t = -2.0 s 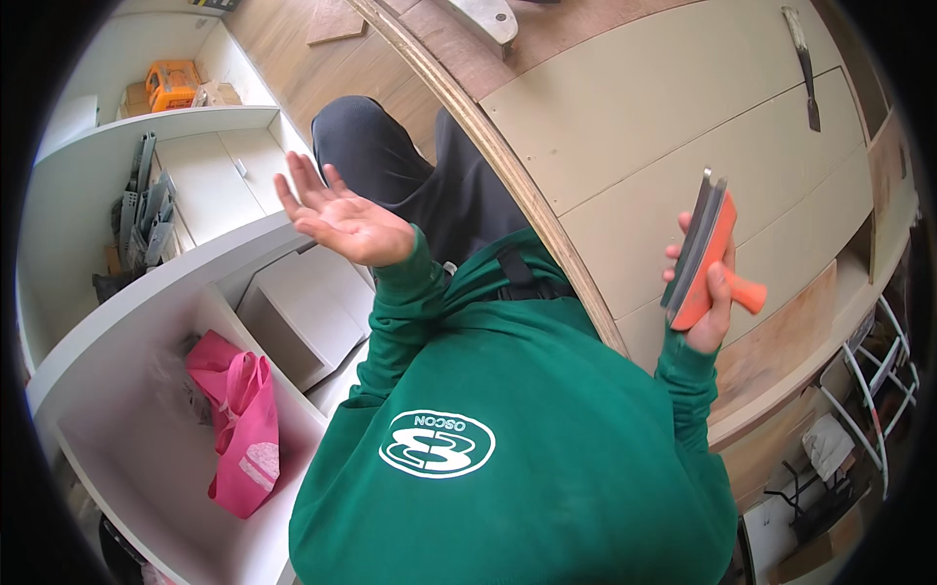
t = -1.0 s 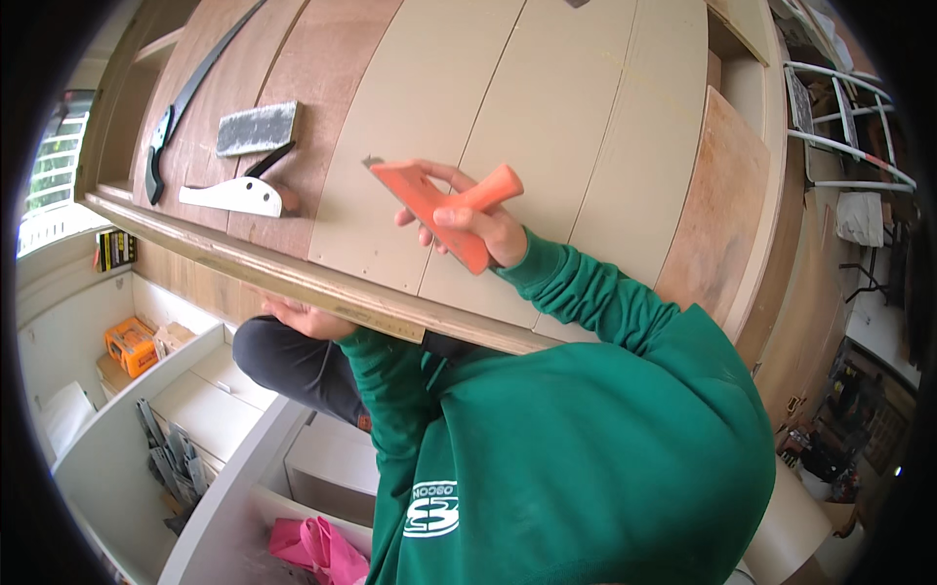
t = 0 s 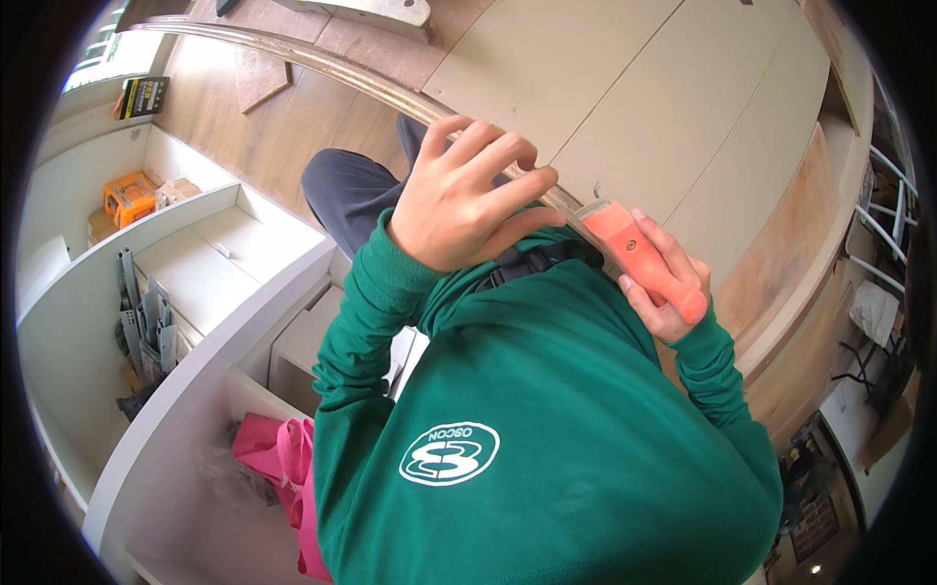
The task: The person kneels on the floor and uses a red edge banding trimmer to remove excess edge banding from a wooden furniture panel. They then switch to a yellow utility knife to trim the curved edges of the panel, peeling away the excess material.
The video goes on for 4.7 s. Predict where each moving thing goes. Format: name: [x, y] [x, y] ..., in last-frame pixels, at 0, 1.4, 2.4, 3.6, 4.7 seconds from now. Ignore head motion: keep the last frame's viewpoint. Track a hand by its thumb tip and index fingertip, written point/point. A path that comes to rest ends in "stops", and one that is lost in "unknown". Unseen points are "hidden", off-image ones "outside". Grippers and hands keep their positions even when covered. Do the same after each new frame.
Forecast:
orange-red edge banding trimmer: [638, 256] [615, 241] [604, 262] [601, 241] [591, 238]
left hand: [545, 226]/[546, 179] [567, 205]/[549, 191] [484, 163]/[494, 144] [505, 185]/[400, 125] [501, 180]/[499, 152]
right hand: [633, 274]/[638, 212] [613, 262]/[608, 202] [612, 270]/[599, 218] [603, 255]/[592, 198] [591, 245]/[580, 191]

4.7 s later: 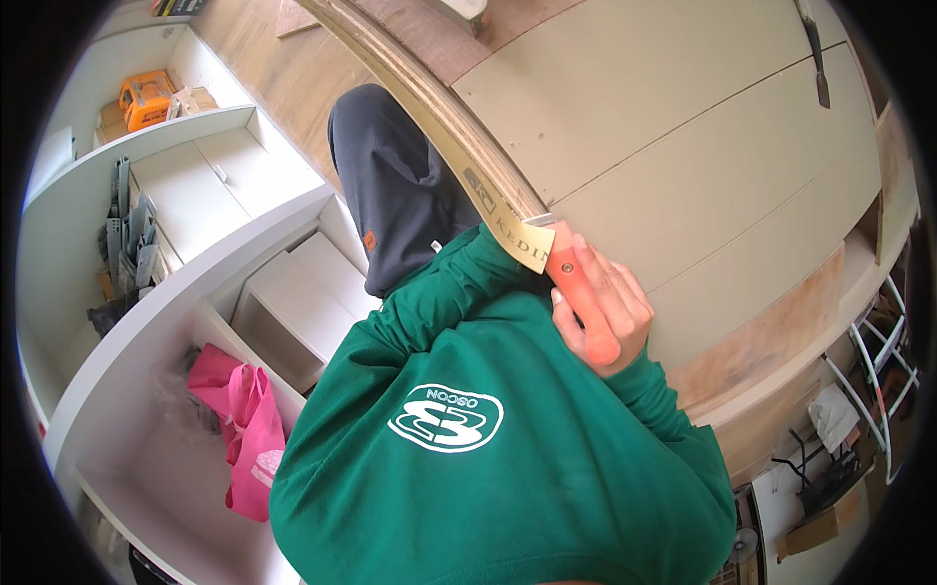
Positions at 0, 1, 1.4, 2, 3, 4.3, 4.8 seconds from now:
orange-red edge banding trimmer: [575, 285] [568, 275] [562, 273] [563, 269] [584, 237] [668, 270] [686, 302]
left hand: [509, 190]/[517, 157] [526, 204]/[540, 179] [528, 199]/[542, 176] [531, 191]/[544, 169] [565, 186]/[529, 181] [540, 207]/[494, 179] [537, 246]/[545, 212]
right hand: [574, 289]/[581, 238] [561, 282]/[578, 227] [555, 276]/[576, 218] [556, 268]/[568, 211] [571, 270]/[579, 201] [658, 283]/[685, 223] [671, 296]/[721, 279]

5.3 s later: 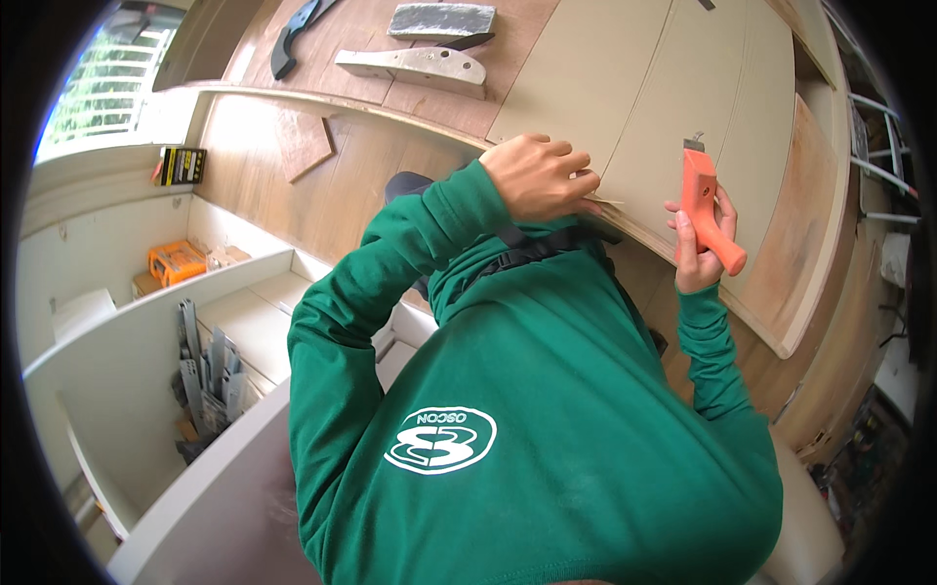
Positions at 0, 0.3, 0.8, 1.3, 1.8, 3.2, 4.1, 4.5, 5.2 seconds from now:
orange-red edge banding trimmer: [704, 203] [701, 205] [702, 222] [702, 223] [706, 204] [620, 238] [655, 252] [646, 245] [615, 230]
left hand: [591, 216]/[567, 183] [611, 224]/[577, 185] [567, 207]/[564, 150] [561, 194]/[577, 158] [444, 166]/[410, 137] [597, 205]/[601, 185] [567, 268]/[581, 254] [560, 264]/[544, 245] [579, 277]/[553, 258]
right hand: [681, 214]/[709, 185] [681, 213]/[709, 189] [681, 228]/[709, 205] [681, 234]/[709, 207] [686, 210]/[708, 191] [629, 255]/[617, 206] [666, 271]/[649, 217] [657, 262]/[643, 208] [620, 241]/[601, 189]

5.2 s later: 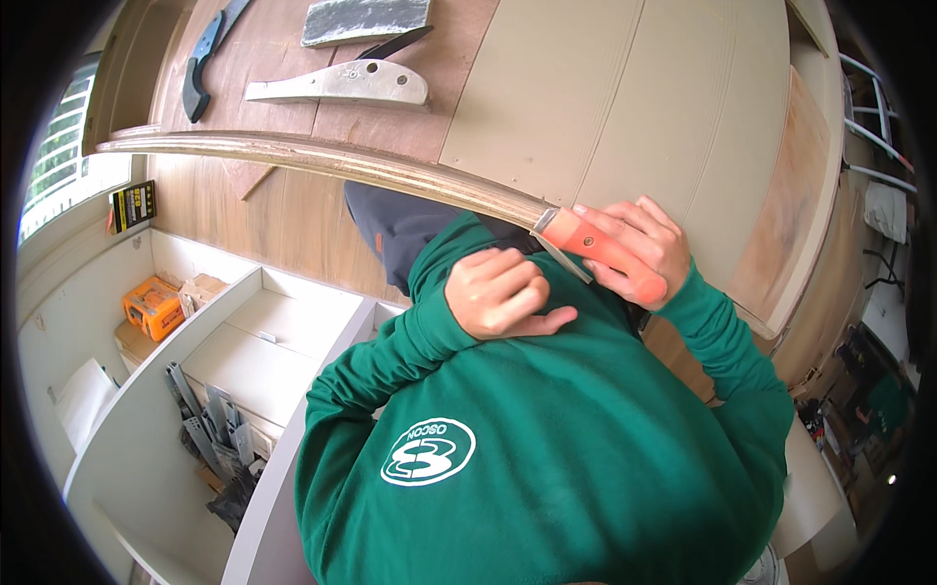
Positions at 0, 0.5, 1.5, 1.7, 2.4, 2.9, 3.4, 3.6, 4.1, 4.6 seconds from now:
orange-red edge banding trimmer: [597, 249] [597, 246] [598, 259] [595, 258] [593, 253] [593, 248] [682, 143] outside outside outside
left hand: [561, 301]/[531, 291] [397, 167]/[361, 162] [415, 195]/[375, 180] [409, 201]/[368, 183] [410, 205]/[367, 186] [410, 207]/[365, 185] [398, 179]/[353, 162] [376, 212]/[327, 209] [368, 261]/[338, 258] [406, 248]/[387, 238]
right hand: [602, 255]/[581, 207] [605, 254]/[583, 205] [607, 260]/[580, 220] [612, 258]/[580, 220] [606, 259]/[573, 213] [603, 254]/[577, 209] [668, 162]/[681, 92] outside outside outside

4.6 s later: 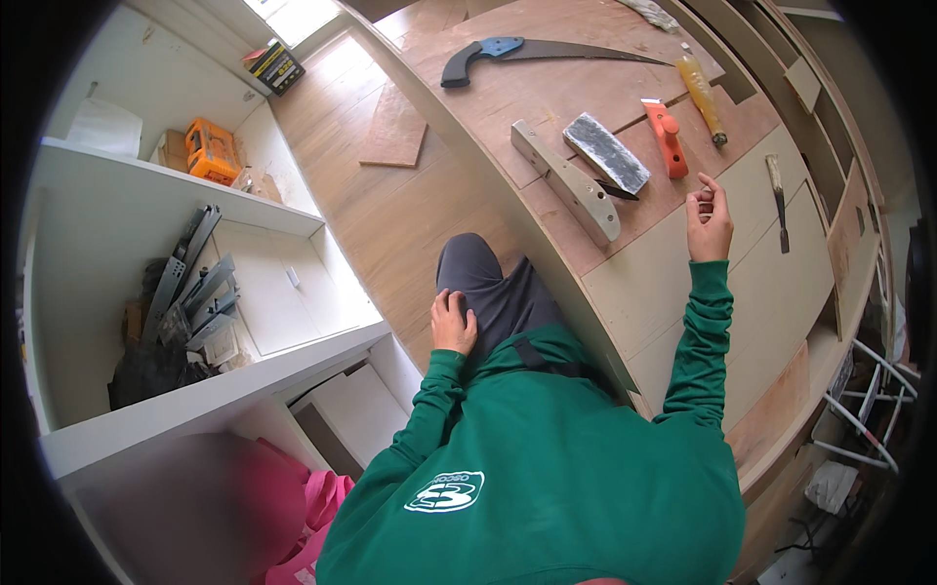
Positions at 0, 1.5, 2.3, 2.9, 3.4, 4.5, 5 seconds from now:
yellow utility knife: hidden hidden hidden hidden hidden [259, 373] [697, 283]
left hand: [467, 312]/[459, 294] [480, 294]/[444, 276] [481, 292]/[444, 272] [434, 285]/[423, 275] unknown
right hand: [692, 199]/[701, 176] [563, 256]/[562, 239] [589, 357]/[600, 323] [608, 329]/[616, 322] [607, 308]/[616, 297] [619, 312]/[621, 303] [691, 302]/[668, 279]

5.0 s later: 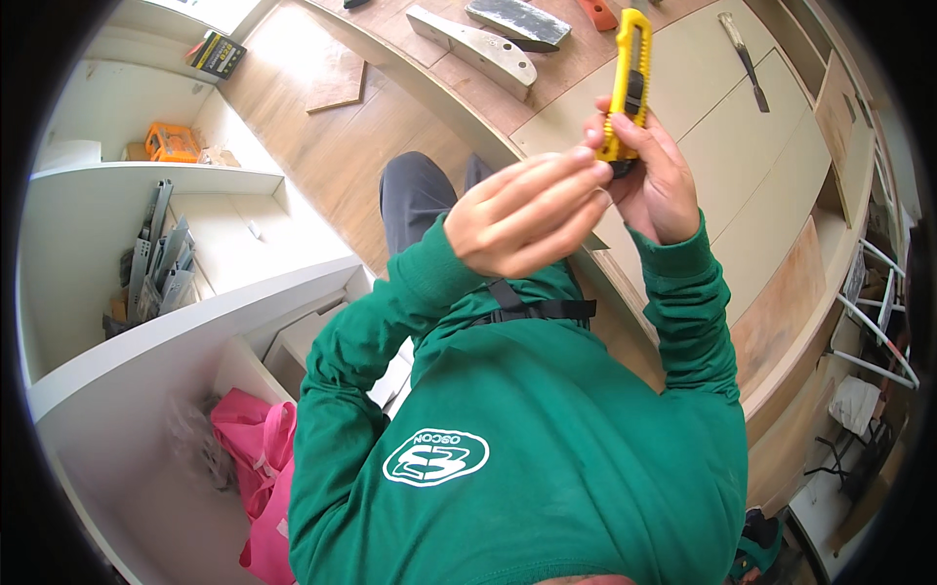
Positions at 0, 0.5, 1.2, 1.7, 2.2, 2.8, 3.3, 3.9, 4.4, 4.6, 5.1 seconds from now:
yellow utility knife: [628, 91] [656, 181] [684, 193] [615, 201] [620, 202] [619, 201] [599, 200] [603, 204] [672, 178] [685, 238] [698, 265]
left hand: [563, 203]/[584, 194] [475, 158]/[456, 131] [478, 95]/[424, 80] [442, 67]/[398, 68] [442, 62]/[398, 67] [438, 63]/[401, 67] [445, 68]/[403, 70] [451, 67]/[402, 69] [486, 95]/[448, 71] [551, 203]/[549, 170] [589, 254]/[586, 232]
right hand: [631, 119]/[598, 103] [667, 204]/[651, 180] [683, 199]/[686, 175] [619, 211]/[612, 197] [631, 217]/[606, 196] [619, 208]/[602, 197] [604, 203]/[607, 202] [613, 210]/[618, 203] [668, 186]/[656, 156] [669, 251]/[679, 222] [706, 269]/[689, 248]

